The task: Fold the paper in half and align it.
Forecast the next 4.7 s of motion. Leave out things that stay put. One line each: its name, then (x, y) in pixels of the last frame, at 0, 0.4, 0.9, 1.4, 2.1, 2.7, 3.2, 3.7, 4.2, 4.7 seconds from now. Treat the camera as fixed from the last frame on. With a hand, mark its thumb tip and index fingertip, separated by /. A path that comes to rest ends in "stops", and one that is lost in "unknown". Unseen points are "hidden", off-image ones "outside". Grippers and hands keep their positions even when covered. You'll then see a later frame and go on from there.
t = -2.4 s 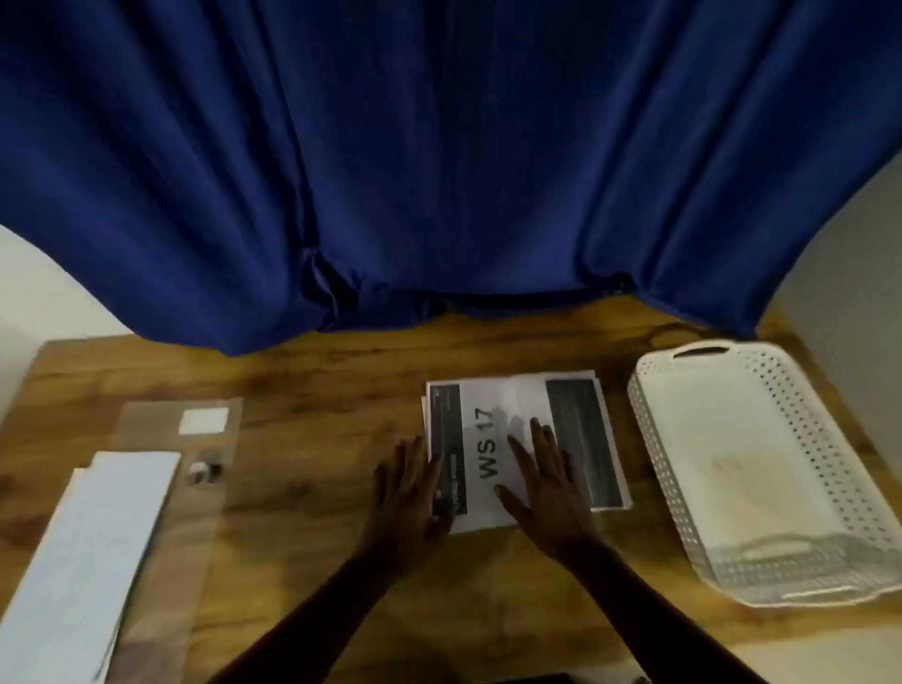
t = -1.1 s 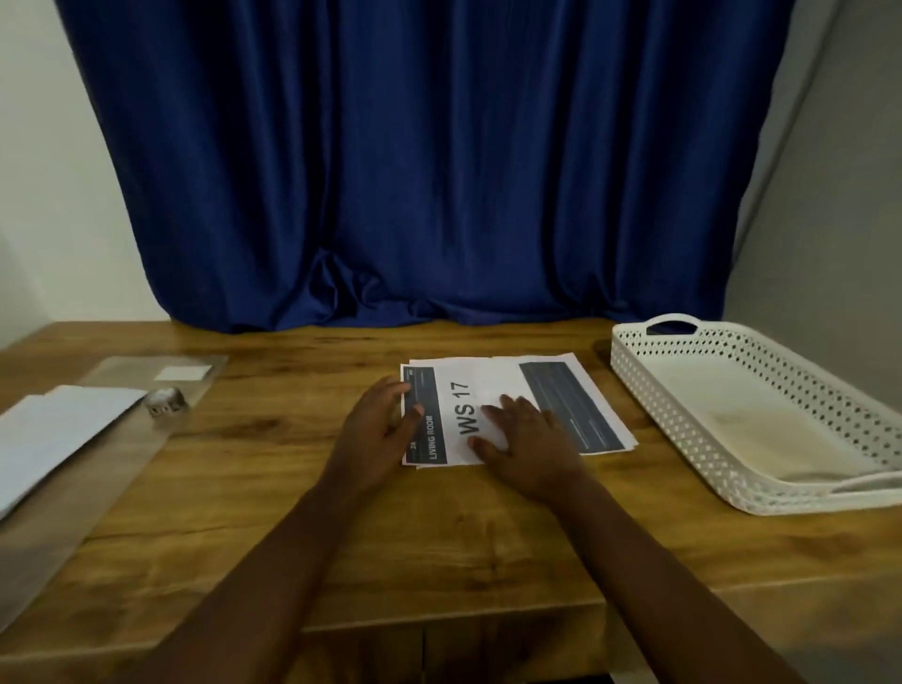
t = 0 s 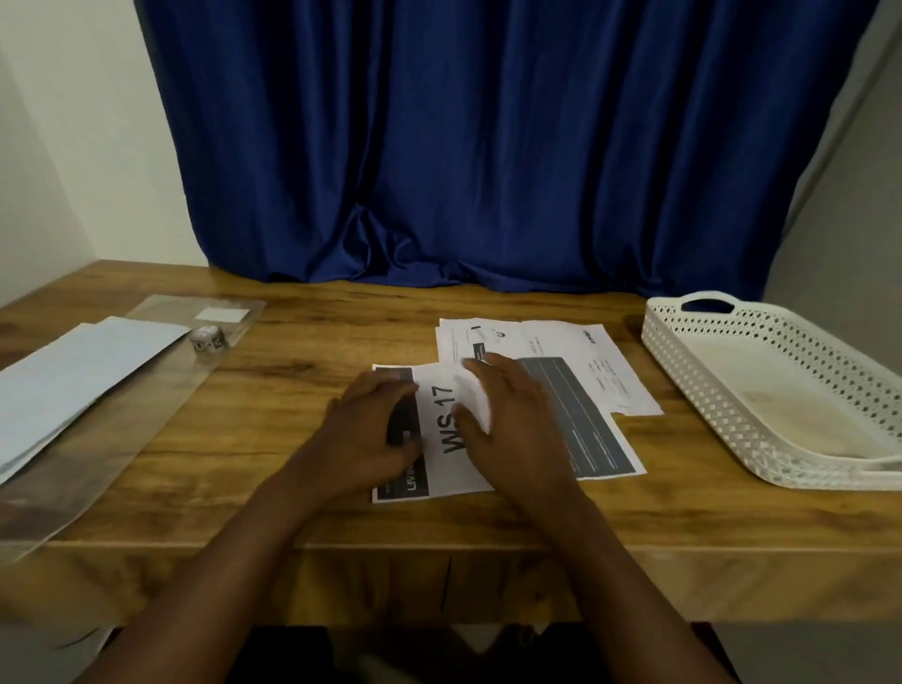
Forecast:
printed paper sheet marked WS 17: (500, 423) (501, 424) (497, 425) (493, 424) (493, 429) (487, 431) (488, 417) (459, 363) (452, 331) (410, 349)
left hand: (424, 447)/(419, 386) (450, 437)/(430, 392) (453, 441)/(428, 392) (452, 441)/(424, 391) (496, 412)/(466, 365) (445, 386)/(419, 367) (451, 371)/(433, 361) (406, 325)/(384, 304) (385, 313)/(387, 324) (347, 289)/(367, 311)
right hand: (456, 404)/(468, 358) (478, 436)/(485, 396) (492, 392)/(514, 350) (507, 383)/(515, 357) (526, 382)/(535, 357) (523, 382)/(539, 356) (537, 375)/(568, 334) (530, 340)/(537, 334) (513, 276)/(513, 276) (482, 282)/(461, 317)

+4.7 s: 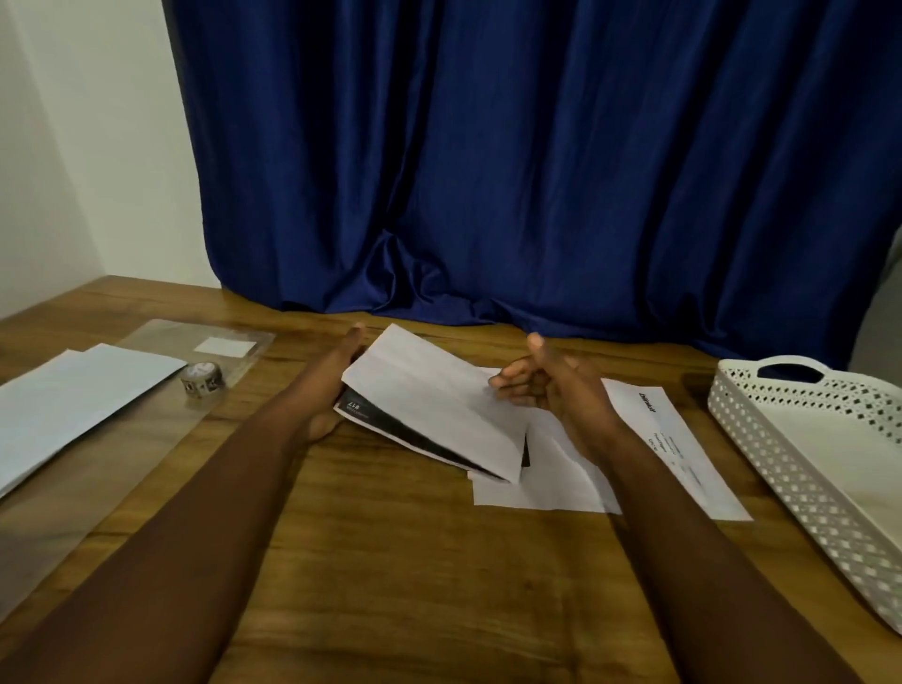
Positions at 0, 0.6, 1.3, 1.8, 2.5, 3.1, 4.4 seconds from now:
printed paper sheet marked WS 17: (434, 402) (383, 353) (435, 409) (435, 406) (443, 417) (439, 434) (442, 406)
stack of printed sheets: (620, 444) (599, 440) (623, 451) stops
left hand: (367, 331)/(388, 356) (337, 337)/(345, 325) (400, 373)/(376, 328) (429, 404)/(422, 369) (420, 394)/(414, 354) (439, 437)/(418, 385) (438, 417)/(433, 376)
right hand: (530, 337)/(500, 375) (455, 435)/(473, 377) (485, 376)/(494, 345) (441, 404)/(457, 376) (470, 405)/(485, 378) (460, 422)/(471, 382) (445, 409)/(456, 381)

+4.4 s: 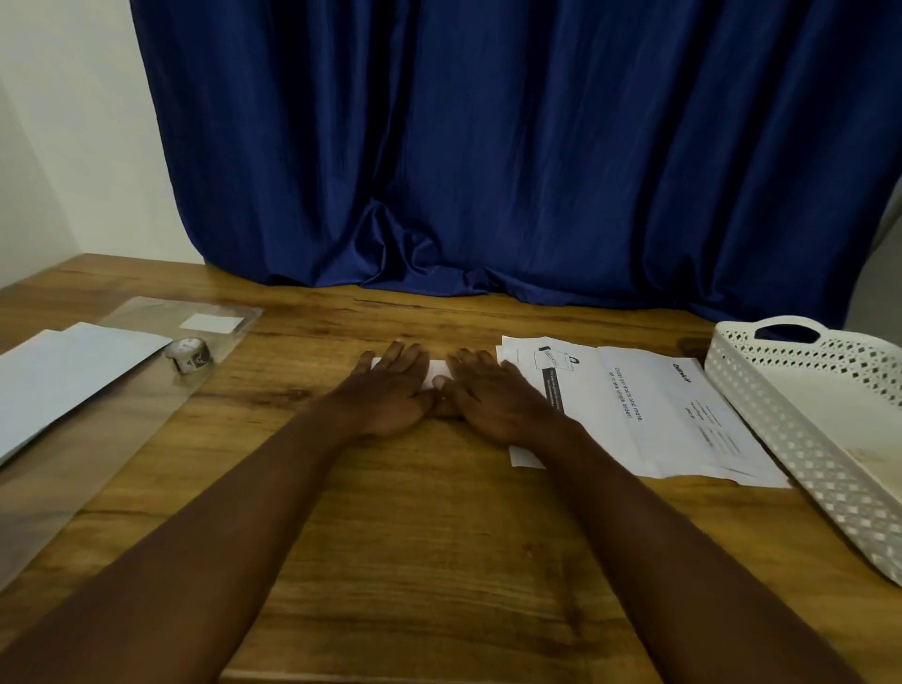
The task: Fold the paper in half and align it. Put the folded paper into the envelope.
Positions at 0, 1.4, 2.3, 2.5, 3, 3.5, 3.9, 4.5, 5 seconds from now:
printed paper sheet marked WS 17: (438, 378) (437, 333) (431, 370) (432, 383) (440, 378) (459, 384) (486, 377) (509, 391) (468, 302)
long white envelope: (56, 378) (56, 378) (56, 378) outside outside (73, 109) (420, 252) (431, 279) (423, 303)
left hand: (434, 389)/(428, 348) (400, 332)/(399, 328) (176, 347)/(164, 324) (67, 429)/(21, 392) outside outside (378, 266)/(385, 245) (404, 309)/(413, 293) (411, 257)/(451, 286)
right hand: (441, 380)/(451, 352) (481, 344)/(498, 337) (439, 363)/(434, 353) (433, 382)/(429, 361) (437, 366)/(442, 374) (447, 366)/(458, 298) (503, 306)/(485, 333) (503, 322)/(511, 337) (479, 342)/(476, 344)

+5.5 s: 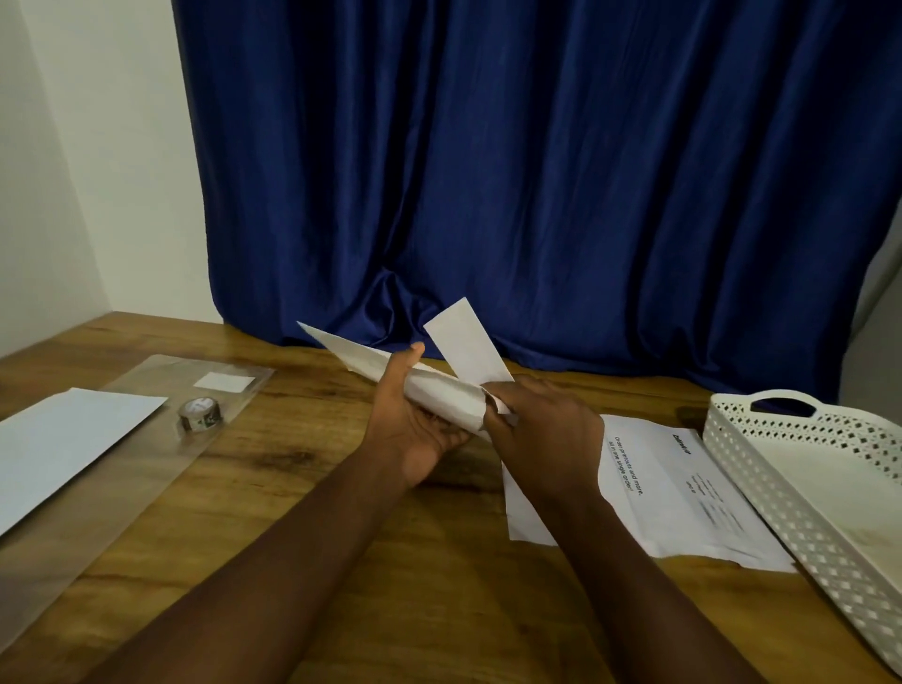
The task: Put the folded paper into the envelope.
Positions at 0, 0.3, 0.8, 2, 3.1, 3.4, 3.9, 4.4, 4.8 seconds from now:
printed paper sheet marked WS 17: (482, 364) (491, 360) (502, 353) (464, 398) (468, 400) hidden hidden hidden hidden
long white envelope: (416, 377) (426, 378) (409, 376) (326, 361) (348, 371) (395, 380) (391, 383) (375, 381) (408, 383)
left hand: (428, 346)/(456, 366) (428, 341)/(449, 374) (412, 333)/(417, 357) (343, 306)/(321, 354) (379, 323)/(354, 364) (434, 339)/(409, 370) (430, 340)/(417, 369) (411, 331)/(404, 366) (423, 332)/(435, 368)
right hand: (482, 417)/(487, 396) (487, 401)/(497, 395) (458, 409)/(496, 349) (500, 400)/(499, 387) (483, 399)/(501, 421) (477, 421)/(475, 407) (479, 417)/(480, 396) (501, 377)/(518, 362) (469, 397)/(489, 375)

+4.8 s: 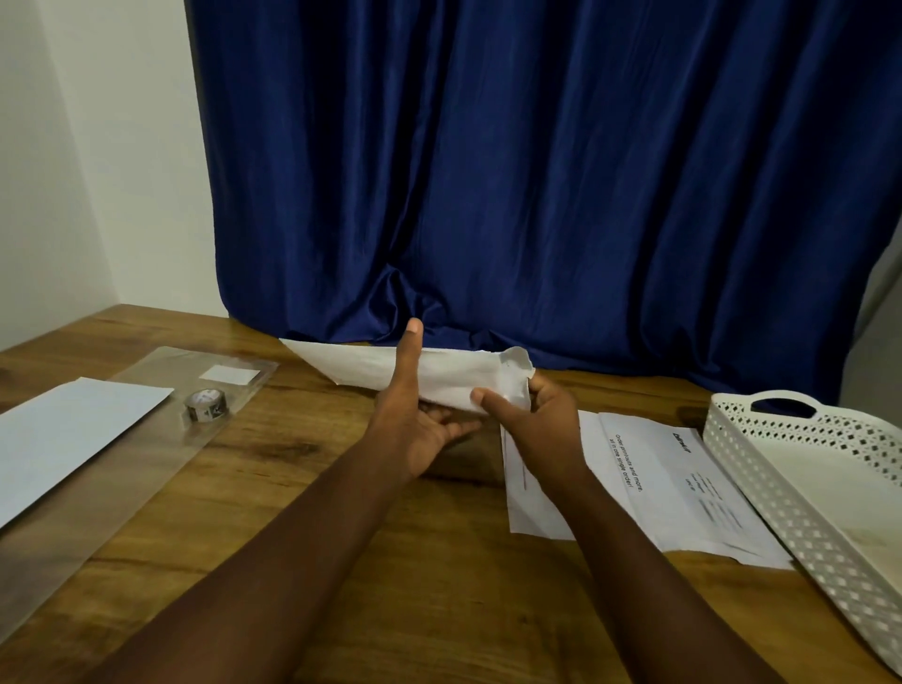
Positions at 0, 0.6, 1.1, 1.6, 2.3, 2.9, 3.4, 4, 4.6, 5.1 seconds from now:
long white envelope: (416, 372) (515, 398) (443, 527) (438, 528) (434, 551) (421, 538) (441, 499) (465, 363) (457, 430) (433, 443)
left hand: (429, 326)/(439, 362) (391, 333)/(387, 343) (445, 376)/(457, 412) (445, 399)/(449, 389) (481, 425)/(476, 403) (457, 408)/(459, 392) (475, 468)/(470, 439) (411, 355)/(407, 353) (456, 460)/(436, 414) (472, 451)/(452, 404)
right hand: (473, 390)/(493, 370) (594, 360)/(600, 365) (488, 397)/(502, 411) (504, 409)/(494, 392) (487, 412)/(494, 432) (494, 425)/(498, 433) (527, 398)/(532, 402) (559, 366)/(562, 358) (534, 415)/(547, 425) (530, 432)/(536, 435)

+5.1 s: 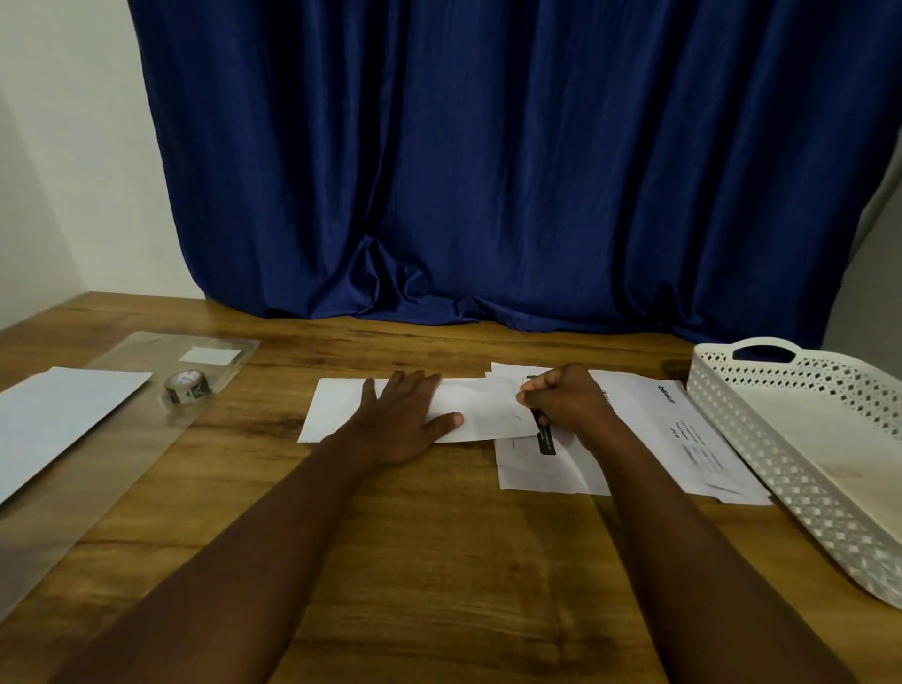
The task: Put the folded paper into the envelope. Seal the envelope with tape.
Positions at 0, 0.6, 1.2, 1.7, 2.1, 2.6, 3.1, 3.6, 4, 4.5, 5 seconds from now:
small tape roll: (187, 388) (187, 388) (185, 384) (184, 381) (379, 323) (439, 341) (427, 332) (283, 325) (281, 365) stops
piece of clear tape: hidden hidden hidden hidden hidden hidden (469, 345) (499, 347) (525, 346) (512, 366) (484, 387)
left hand: (459, 415)/(438, 371) (454, 406)/(438, 365) (219, 371)/(181, 346) (205, 373)/(172, 384) (376, 316)/(379, 320) (436, 337)/(449, 345) (419, 326)/(442, 338) (304, 335)/(285, 320) (306, 378)/(274, 363) (478, 410)/(474, 374) (484, 440)/(473, 397)
right hand: (517, 393)/(523, 396) (457, 399)/(457, 370) (446, 400)/(450, 366) (445, 404)/(447, 372) (451, 370)/(454, 349) (459, 355)/(456, 354) (471, 351)/(464, 354) (498, 350)/(501, 347) (524, 347)/(524, 348) (512, 364)/(515, 365) (493, 384)/(485, 380)

